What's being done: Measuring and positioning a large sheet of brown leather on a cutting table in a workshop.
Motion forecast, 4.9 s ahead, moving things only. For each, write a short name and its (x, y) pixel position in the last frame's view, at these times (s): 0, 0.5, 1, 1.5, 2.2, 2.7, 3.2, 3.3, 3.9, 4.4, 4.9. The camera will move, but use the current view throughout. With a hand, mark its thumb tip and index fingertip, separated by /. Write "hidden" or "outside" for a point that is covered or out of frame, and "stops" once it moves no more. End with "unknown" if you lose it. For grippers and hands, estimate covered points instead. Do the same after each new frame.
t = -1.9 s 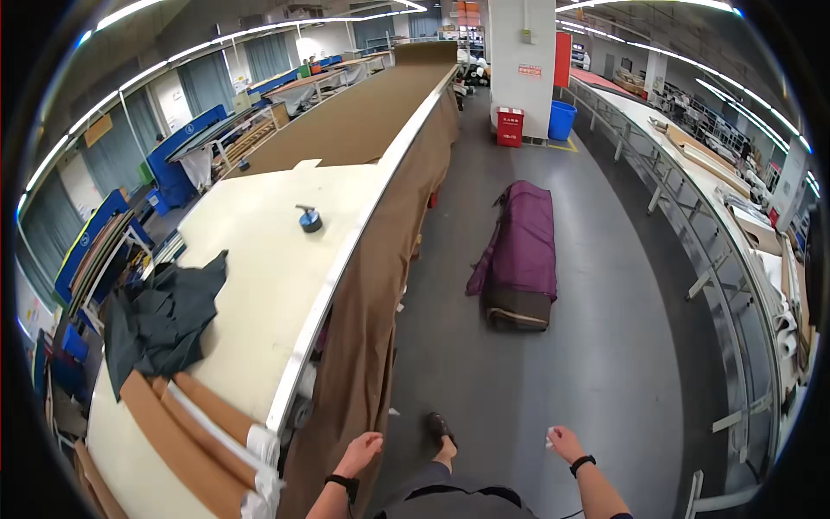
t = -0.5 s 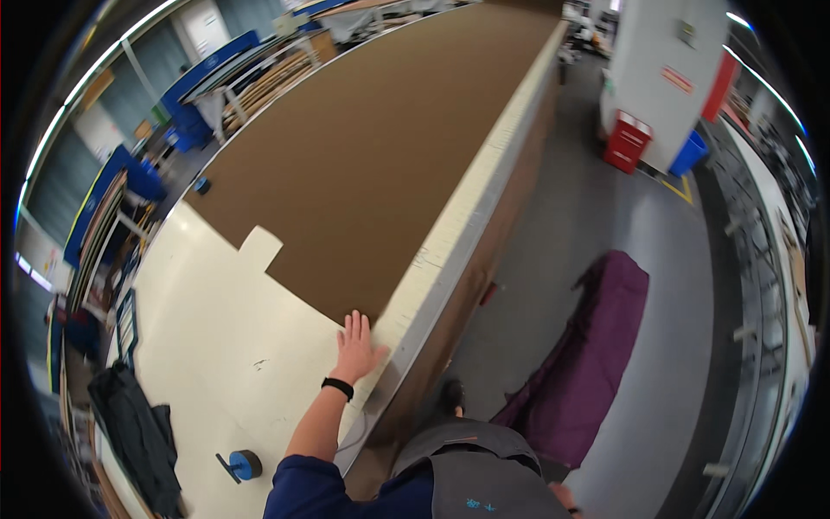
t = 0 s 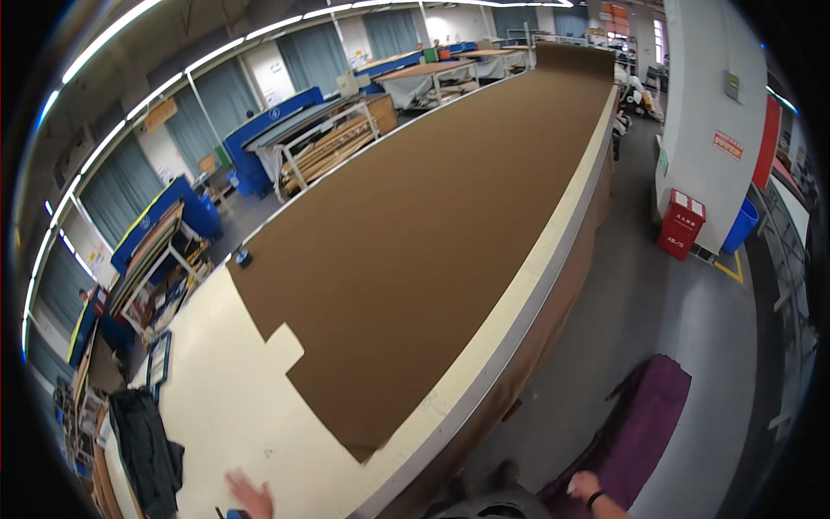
blue round fabric weight with handle: (235, 514) outside outside (266, 494) (332, 424) hidden hidden hidden hidden hidden hidden
left hand: (263, 489)/(233, 471) (233, 518)/(217, 514) outside (254, 489)/(257, 495) (328, 420)/(317, 415) (442, 317)/(412, 300) (523, 247)/(501, 234) (539, 230)/(518, 218) (555, 210)/(534, 204) (571, 166)/(555, 161) (576, 143)/(564, 139)
right hand: (568, 484)/(569, 482) (552, 464)/(551, 467) (558, 475)/(559, 481) (538, 479)/(538, 482) (571, 502)/(567, 503) (623, 411)/(619, 412) (630, 402)/(628, 405) (627, 406)/(624, 408) (659, 280)/(656, 283) (653, 231)/(652, 237) (652, 211)/(651, 215)

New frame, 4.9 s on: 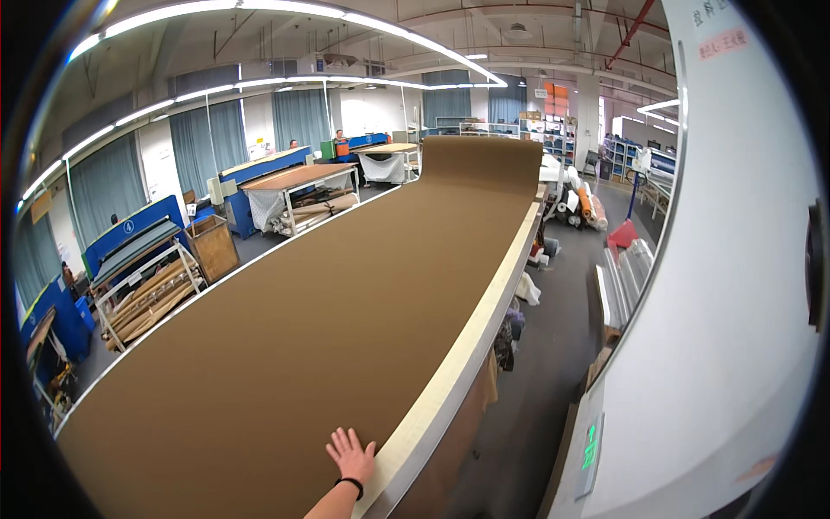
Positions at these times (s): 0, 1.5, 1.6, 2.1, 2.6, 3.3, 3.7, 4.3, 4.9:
left hand: (373, 445)/(348, 431) (481, 305)/(467, 295) (482, 306)/(464, 296) (469, 304)/(450, 305) (560, 225)/(558, 223) (573, 219)/(571, 224) (573, 214)/(571, 217) (554, 217)/(552, 222) (521, 206)/(521, 210)
right hand: outside (566, 353)/(569, 359) (572, 349)/(574, 355) (586, 317)/(584, 321) (602, 301)/(603, 306) (610, 257)/(610, 261) (602, 258)/(603, 262) (590, 210)/(590, 213) (549, 208)/(550, 210)

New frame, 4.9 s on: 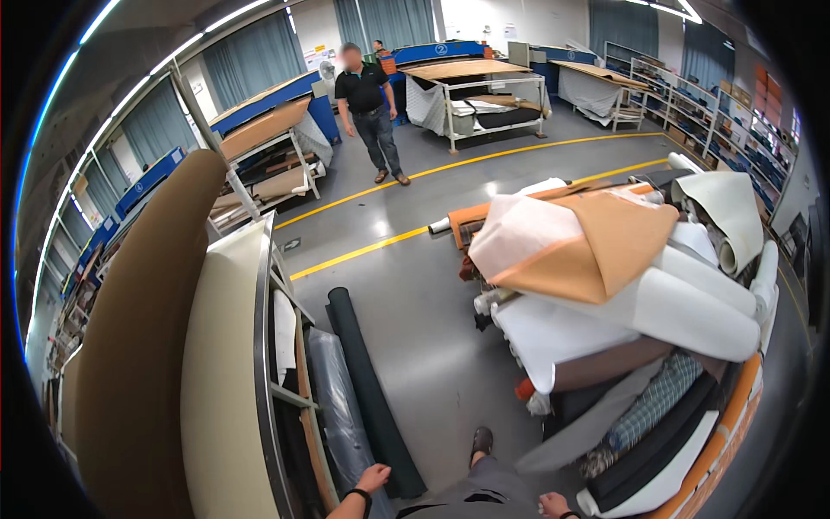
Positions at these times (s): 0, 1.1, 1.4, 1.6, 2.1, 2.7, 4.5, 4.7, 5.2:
left hand: (391, 467)/(390, 470) (343, 258)/(344, 264) (340, 243)/(340, 251) (341, 232)/(342, 239) (387, 159)/(387, 164) (385, 168)/(383, 174) (341, 126)/(341, 128) (346, 119)/(346, 121) (356, 118)/(355, 123)
right hand: (540, 493)/(540, 496) (453, 304)/(458, 313) (438, 221)/(440, 228) (435, 185)/(436, 192) (446, 201)/(450, 205) (428, 117)/(431, 120) (397, 87)/(402, 86) (401, 114)/(405, 116) (394, 109)/(392, 114)

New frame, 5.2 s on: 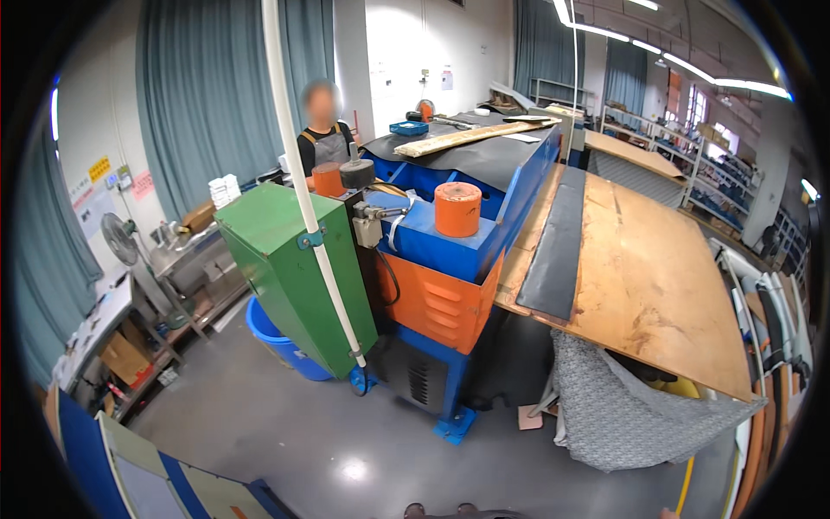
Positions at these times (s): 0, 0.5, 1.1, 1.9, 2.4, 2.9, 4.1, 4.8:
left hand: outside/(378, 518) (396, 482)/(396, 484) (551, 444)/(542, 438) (670, 473)/(663, 474) (706, 484)/(701, 484) (718, 488)/(711, 487) unknown

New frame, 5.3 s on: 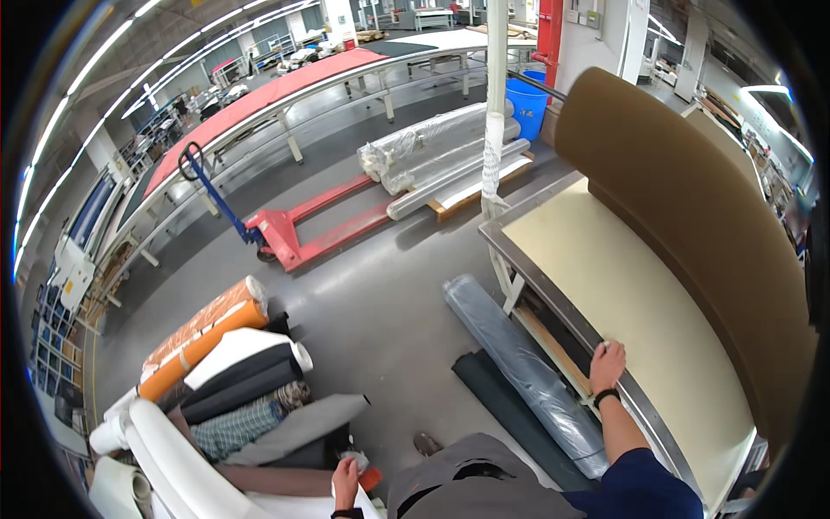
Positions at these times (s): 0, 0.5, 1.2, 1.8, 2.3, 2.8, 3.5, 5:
left hand: (355, 461)/(355, 459) (341, 337)/(340, 338) (355, 238)/(357, 243) (427, 190)/(431, 191) (495, 162)/(496, 165) (575, 141)/(575, 141) (639, 153)/(644, 149) (646, 158)/(649, 153)
right hand: (604, 346)/(610, 344) (614, 370)/(622, 366) (459, 317)/(472, 331) (439, 260)/(435, 269) (524, 208)/(523, 213) (574, 199)/(572, 206) (600, 215)/(598, 218) (590, 216)/(571, 221)

